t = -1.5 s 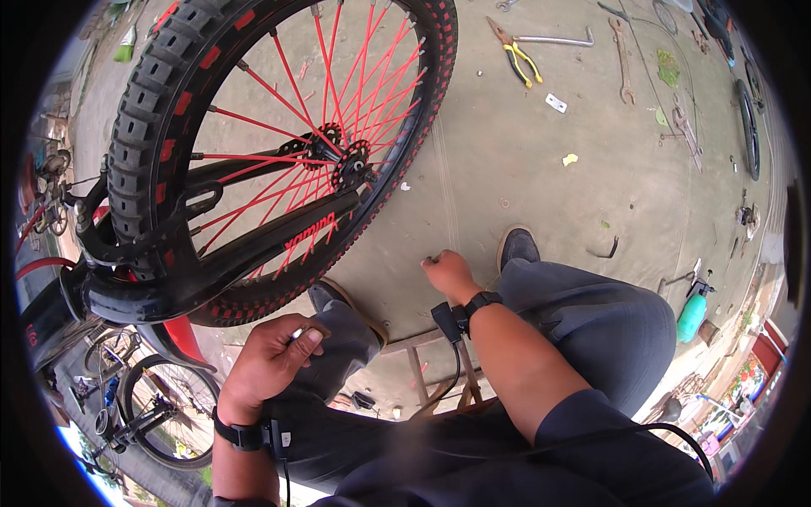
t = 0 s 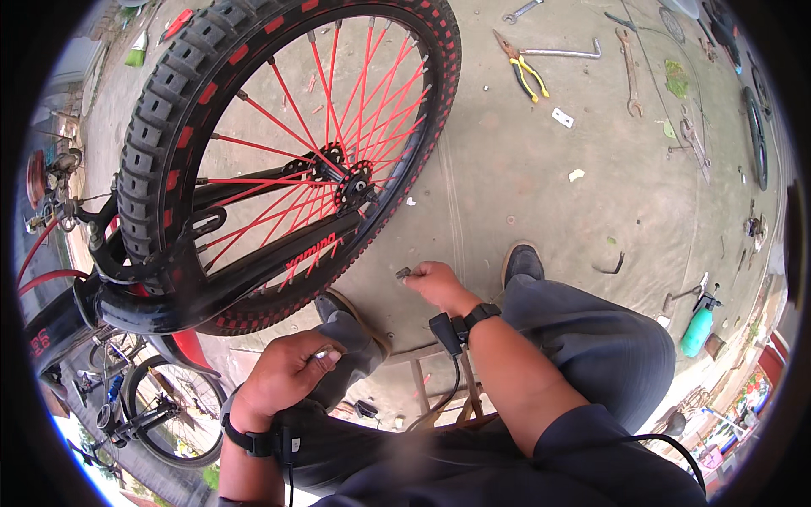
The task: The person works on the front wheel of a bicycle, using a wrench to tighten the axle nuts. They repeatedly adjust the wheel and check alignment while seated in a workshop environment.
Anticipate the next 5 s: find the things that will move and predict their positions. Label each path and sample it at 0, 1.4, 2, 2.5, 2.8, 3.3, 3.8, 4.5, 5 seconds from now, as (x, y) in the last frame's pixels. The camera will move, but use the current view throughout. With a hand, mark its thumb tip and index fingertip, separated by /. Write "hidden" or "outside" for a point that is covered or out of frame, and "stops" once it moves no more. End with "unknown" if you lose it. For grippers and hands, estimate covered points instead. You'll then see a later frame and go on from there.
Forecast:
grey brake pad with bolt: (403, 273) (303, 332) (300, 333) (299, 340) (295, 406) (358, 411) (326, 380) (276, 337) hidden
small silver wrench: (321, 355) (276, 345) (272, 346) (267, 353) (248, 418) (302, 420) (284, 395) (287, 382) (284, 300)
small metal nut: hidden hidden hidden (389, 189) (422, 387) (401, 434) (350, 404) (349, 349) (328, 297)
left hand: (337, 358)/(338, 354) (306, 345)/(301, 349) (303, 347)/(299, 348) (301, 356)/(299, 344) (309, 433)/(296, 399) (370, 437)/(354, 405) (341, 410)/(333, 367) (279, 354)/(285, 337) (247, 261)/(257, 258)
right hand: (404, 280)/(409, 282) (368, 171)/(388, 166) (369, 166)/(390, 161) (399, 178)/(394, 183) (434, 404)/(412, 364) (400, 450)/(393, 415) (354, 415)/(339, 384) (352, 364)/(339, 331) (334, 312)/(324, 276)

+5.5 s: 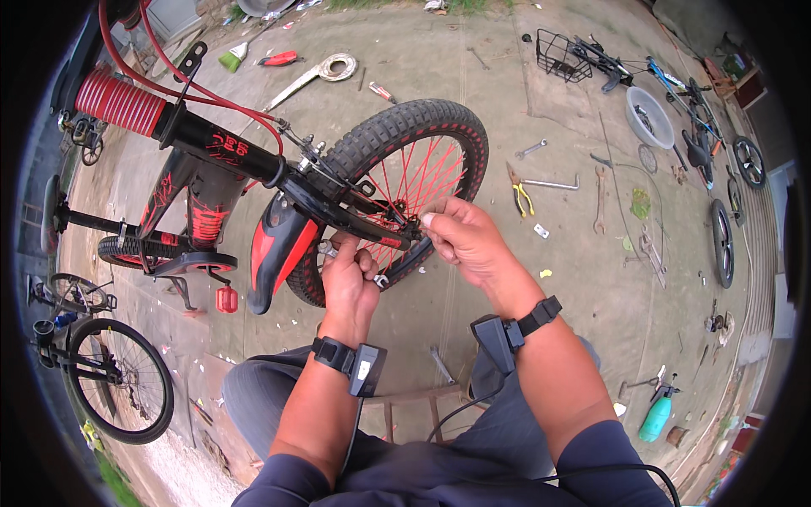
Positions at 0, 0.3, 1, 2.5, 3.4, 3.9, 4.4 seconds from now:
grey brake pad with bolt: hidden hidden hidden (393, 237) (356, 254) (373, 260) (375, 258)
small silver wrench: (357, 266) (363, 262) (363, 261) (349, 266) (330, 281) (334, 281) (336, 286)
small metal nut: (423, 218) (411, 215) (375, 216) (407, 237) (403, 238) stops
left hand: (352, 231)/(352, 229) (352, 227)/(355, 222) (352, 223)/(359, 215) (396, 255)/(381, 229) (353, 263)/(343, 250) (368, 273)/(357, 261) (369, 273)/(358, 264)
right hand: (427, 217)/(424, 217) (414, 212)/(411, 212) (382, 213)/(377, 211) (412, 234)/(404, 233) (410, 236)/(404, 237) stops

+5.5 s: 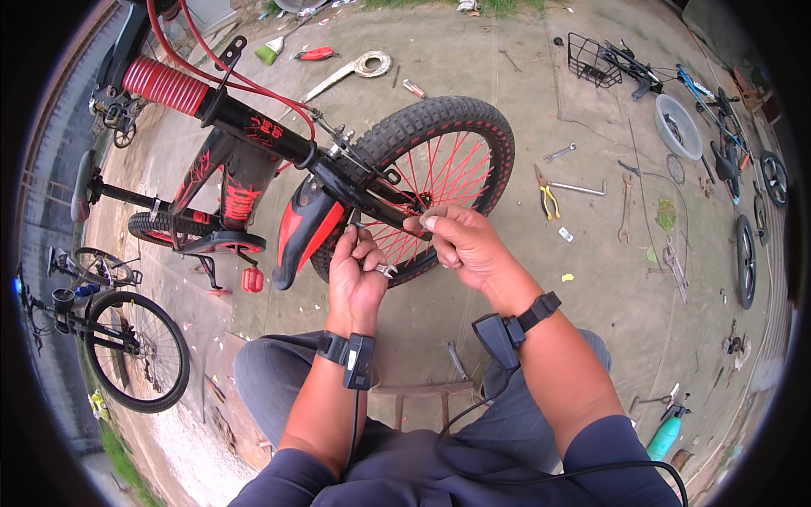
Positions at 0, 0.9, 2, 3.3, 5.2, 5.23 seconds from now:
small silver wrench: (376, 267) (377, 257) (392, 259) (385, 261) stops
small metal nut: (424, 222) (427, 217) (424, 196) hidden hidden hidden
left hand: (349, 226)/(354, 229) (345, 219)/(352, 219) (372, 207)/(389, 203) stops
right hand: (430, 219)/(422, 221) (436, 215)/(428, 221) (427, 195)/(419, 198) (402, 188)/(397, 197) (402, 171)/(396, 169) (402, 170)/(395, 168)

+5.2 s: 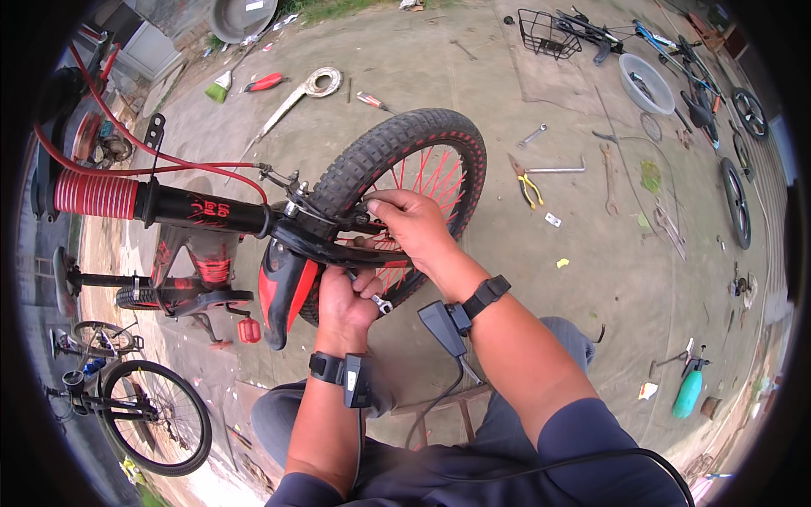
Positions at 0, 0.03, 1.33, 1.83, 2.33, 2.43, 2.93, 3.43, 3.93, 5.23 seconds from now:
small silver wrench: (374, 298) (375, 298) (370, 295) (369, 295) (362, 310) (365, 327) (363, 314) (365, 305) (364, 306) (407, 337)
left hand: (346, 245)/(360, 240) (346, 245)/(360, 240) (344, 246)/(360, 234) (344, 245)/(361, 232) (345, 261)/(356, 257) (350, 275)/(358, 271) (347, 268)/(346, 258) (349, 268)/(357, 225) (353, 269)/(350, 225) (419, 345)/(406, 332)

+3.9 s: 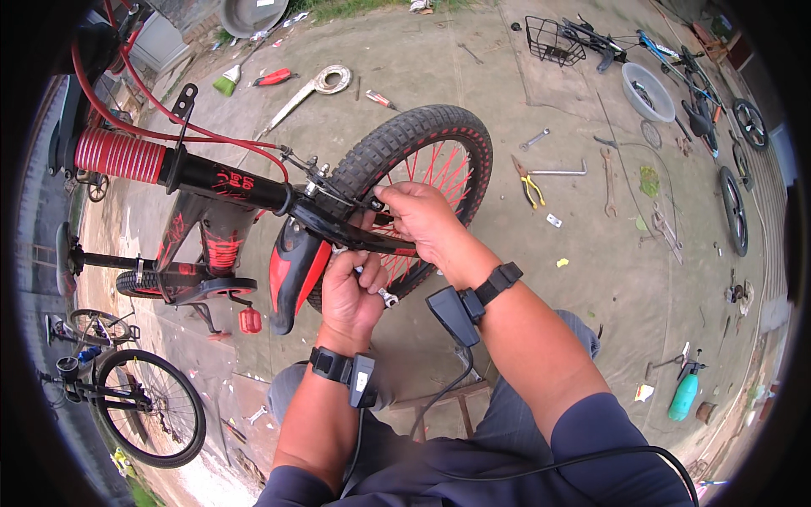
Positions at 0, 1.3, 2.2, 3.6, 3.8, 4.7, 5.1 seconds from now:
small silver wrench: (376, 288) (410, 328) (432, 310) stops
small metal nut: hidden hidden hidden hidden (416, 205) (429, 204) (435, 215)
left hand: (364, 254)/(361, 213) (421, 338)/(408, 326) (381, 232)/(374, 221) (380, 211)/(380, 208) stops
right hand: (380, 187)/(377, 203) (380, 186)/(377, 200) (378, 184)/(383, 202) (380, 185)/(377, 200) (410, 185)/(392, 186) (428, 204)/(420, 198) (431, 219)/(420, 203)

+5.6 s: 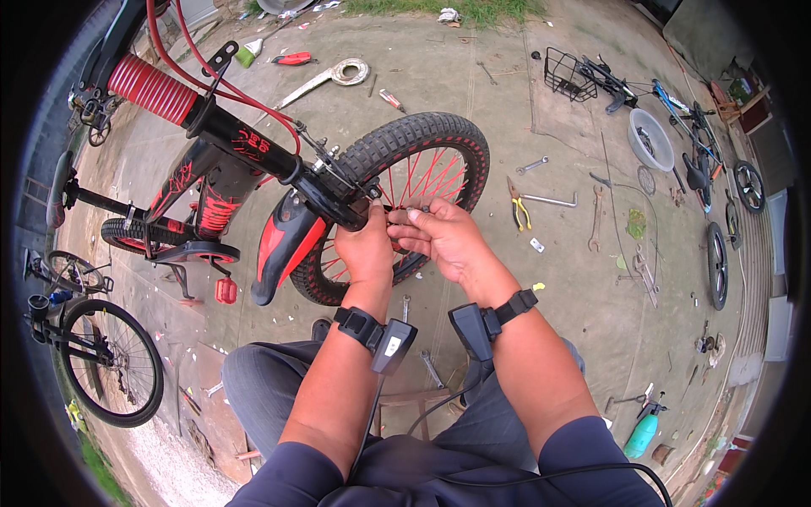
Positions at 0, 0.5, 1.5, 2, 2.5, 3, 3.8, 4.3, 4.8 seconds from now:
grey brake pad with bolt: hidden hidden hidden hidden (453, 308) (453, 308) (444, 317) (439, 285) (428, 294)
small metal nut: (411, 213) (389, 207) (374, 195) (442, 199) (503, 203) hidden hidden hidden (507, 220)
left hand: (376, 203)/(377, 202) (376, 201)/(378, 204) (376, 201)/(377, 197) (377, 201)/(376, 198) (381, 227)/(366, 218) (430, 320)/(431, 310) (436, 324)/(435, 316) (436, 294)/(432, 288) (422, 304)/(418, 291)
right hand: (413, 211)/(405, 207) (395, 207)/(390, 203) (379, 197)/(385, 196) (411, 171)/(409, 174) (507, 205)/(502, 208) (464, 308)/(463, 310) (453, 316)/(451, 320) (454, 282)/(450, 283) (514, 220)/(505, 218)

